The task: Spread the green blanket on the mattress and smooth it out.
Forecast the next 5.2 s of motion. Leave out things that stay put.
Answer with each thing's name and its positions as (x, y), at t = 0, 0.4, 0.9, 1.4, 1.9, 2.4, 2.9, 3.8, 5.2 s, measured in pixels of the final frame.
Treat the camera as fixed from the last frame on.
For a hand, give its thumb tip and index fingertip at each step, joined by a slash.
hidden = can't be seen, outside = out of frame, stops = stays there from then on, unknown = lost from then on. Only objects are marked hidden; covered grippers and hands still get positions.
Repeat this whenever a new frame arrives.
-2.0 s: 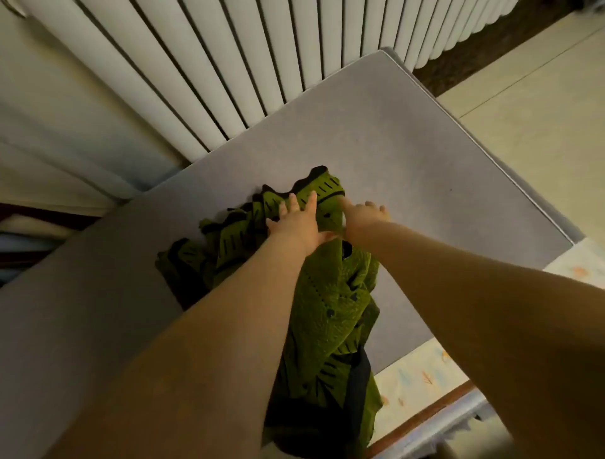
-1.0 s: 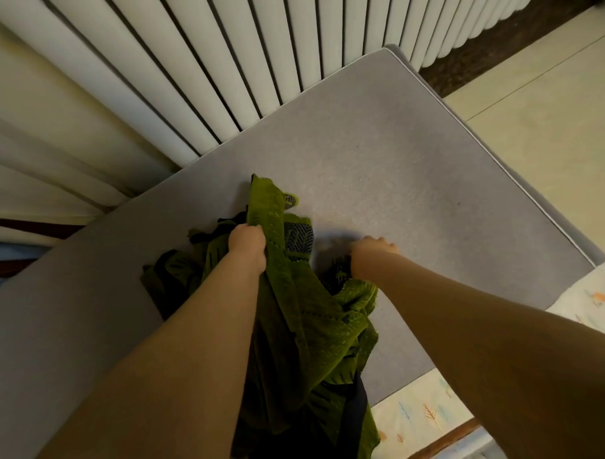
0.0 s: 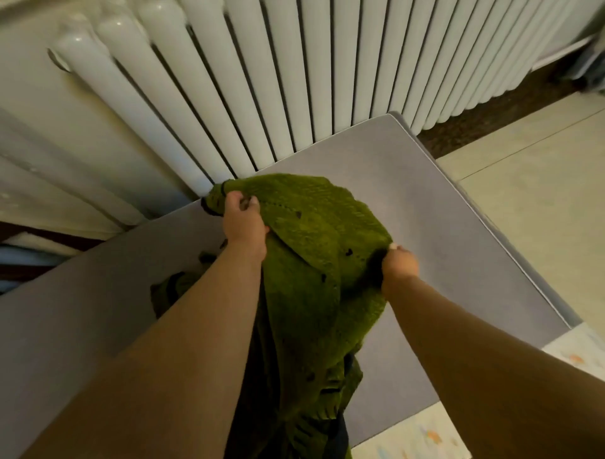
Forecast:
green blanket with black pattern: (293, 312) (325, 315) (307, 309) (339, 239) (340, 236) (337, 242) (329, 219) (315, 243) (353, 285)
left hand: (252, 196)/(254, 190) (341, 255)/(340, 235) (292, 256)/(293, 260) (309, 145)/(302, 133) (324, 188)/(294, 176) (323, 218)/(305, 212) (267, 170)/(265, 169) (407, 273)/(392, 254) (439, 335)/(435, 303)
right hand: (393, 246)/(385, 247) (436, 229)/(424, 248) (350, 239)/(363, 253) (389, 147)/(383, 139) (399, 167)/(414, 173) (402, 187)/(396, 175) (420, 168)/(421, 165) (388, 259)/(396, 265) (562, 335)/(564, 330)

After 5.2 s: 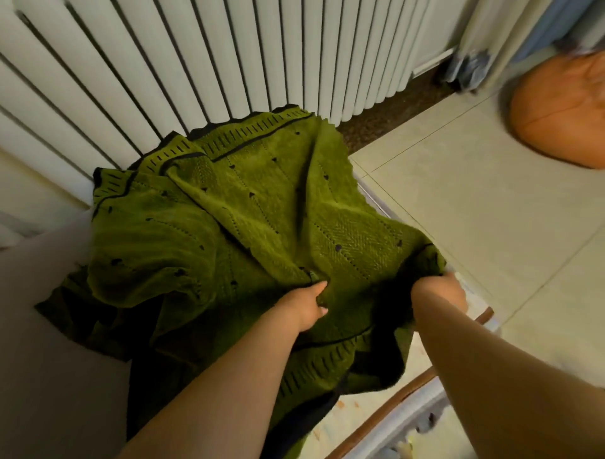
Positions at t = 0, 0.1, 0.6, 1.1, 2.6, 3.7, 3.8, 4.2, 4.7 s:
green blanket with black pattern: (241, 270) (239, 267) (264, 253) (285, 242) (256, 280) (284, 268) (284, 263) (294, 264) (281, 267)
left hand: (326, 304)/(324, 276) (329, 296)/(325, 278) (328, 244)/(308, 218) (379, 243)/(373, 218) (330, 378)/(346, 340) (443, 276)/(423, 282) (428, 275)/(406, 272) (465, 315)/(462, 305) (397, 289)/(392, 282)
right hand: (426, 284)/(432, 281) (414, 290)/(431, 295) (394, 248)/(404, 238) (435, 235)/(448, 224) (423, 333)/(417, 323) (435, 286)/(419, 280) (438, 284)/(423, 281) (444, 271)/(455, 264) (439, 265)/(442, 243)

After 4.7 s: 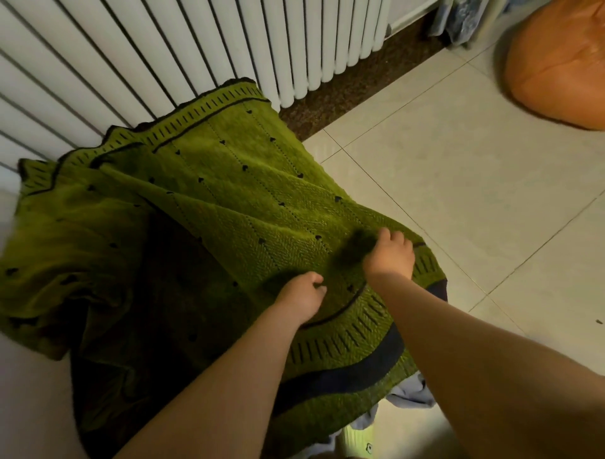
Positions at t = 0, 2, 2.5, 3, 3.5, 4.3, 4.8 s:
green blanket with black pattern: (199, 265) (108, 269) (62, 304) outside outside outside outside
left hand: (324, 285)/(324, 276) (1, 305)/(15, 311) outside outside outside outside outside
right hand: (376, 257)/(382, 232) (108, 233)/(127, 233) (29, 248)/(32, 213) outside outside outside outside

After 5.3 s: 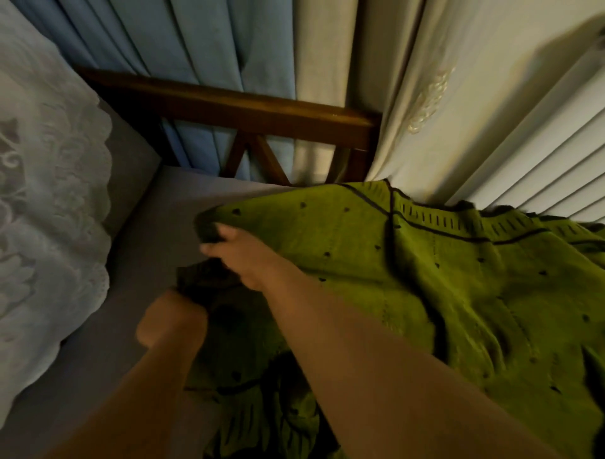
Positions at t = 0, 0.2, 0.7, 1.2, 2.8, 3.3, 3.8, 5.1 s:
green blanket with black pattern: (416, 312) (414, 312) (378, 313) (375, 303) (432, 367) (455, 400) (426, 449) outside
left hand: (188, 306)/(182, 312) (187, 301)/(155, 300) (267, 242)/(242, 207) (234, 207)/(223, 200) outside outside outside outside
right hand: (204, 247)/(202, 230) (200, 266)/(210, 260) (397, 275)/(413, 239) (376, 229)/(376, 217) outside/(377, 457) outside outside outside

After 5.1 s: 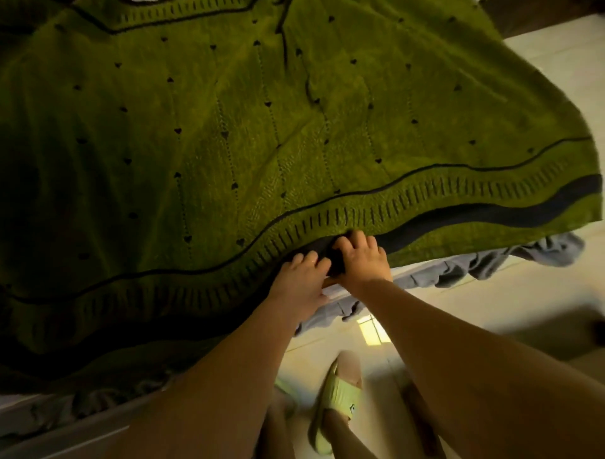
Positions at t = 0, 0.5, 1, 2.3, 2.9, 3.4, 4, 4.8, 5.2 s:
green blanket with black pattern: (246, 151) (304, 141) (291, 136) (60, 160) (94, 225) outside outside outside outside
left hand: (329, 293)/(324, 265) (352, 314)/(342, 306) (338, 277)/(335, 275) outside outside outside outside outside outside
right hand: (333, 269)/(340, 246) (389, 284)/(378, 284) (425, 260)/(426, 260) outside outside outside outside outside outside

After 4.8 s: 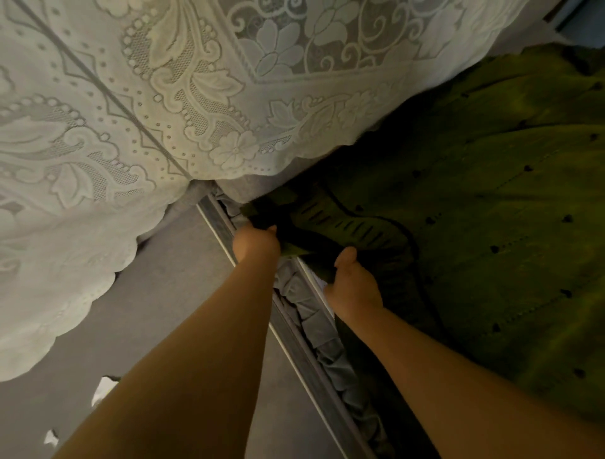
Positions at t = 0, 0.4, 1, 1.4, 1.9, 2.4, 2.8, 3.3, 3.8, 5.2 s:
green blanket with black pattern: (492, 246) (507, 243) (550, 247) (526, 216) (531, 192) (531, 216) (563, 279) outside outside outside
left hand: (272, 224)/(257, 228) (242, 231)/(229, 221) (437, 184)/(441, 149) (460, 159)/(461, 106) (469, 140)/(464, 106) (460, 143)/(458, 108) (480, 142)/(452, 124) (511, 355)/(507, 304) (487, 408)/(477, 396) outside
right hand: (327, 281)/(337, 264) (301, 302)/(306, 296) (546, 135)/(540, 130) (543, 85)/(587, 57) (565, 32)/(578, 23) (506, 88)/(534, 61) (596, 173)/outside (537, 321)/(553, 311) (532, 406)/(531, 392) outside

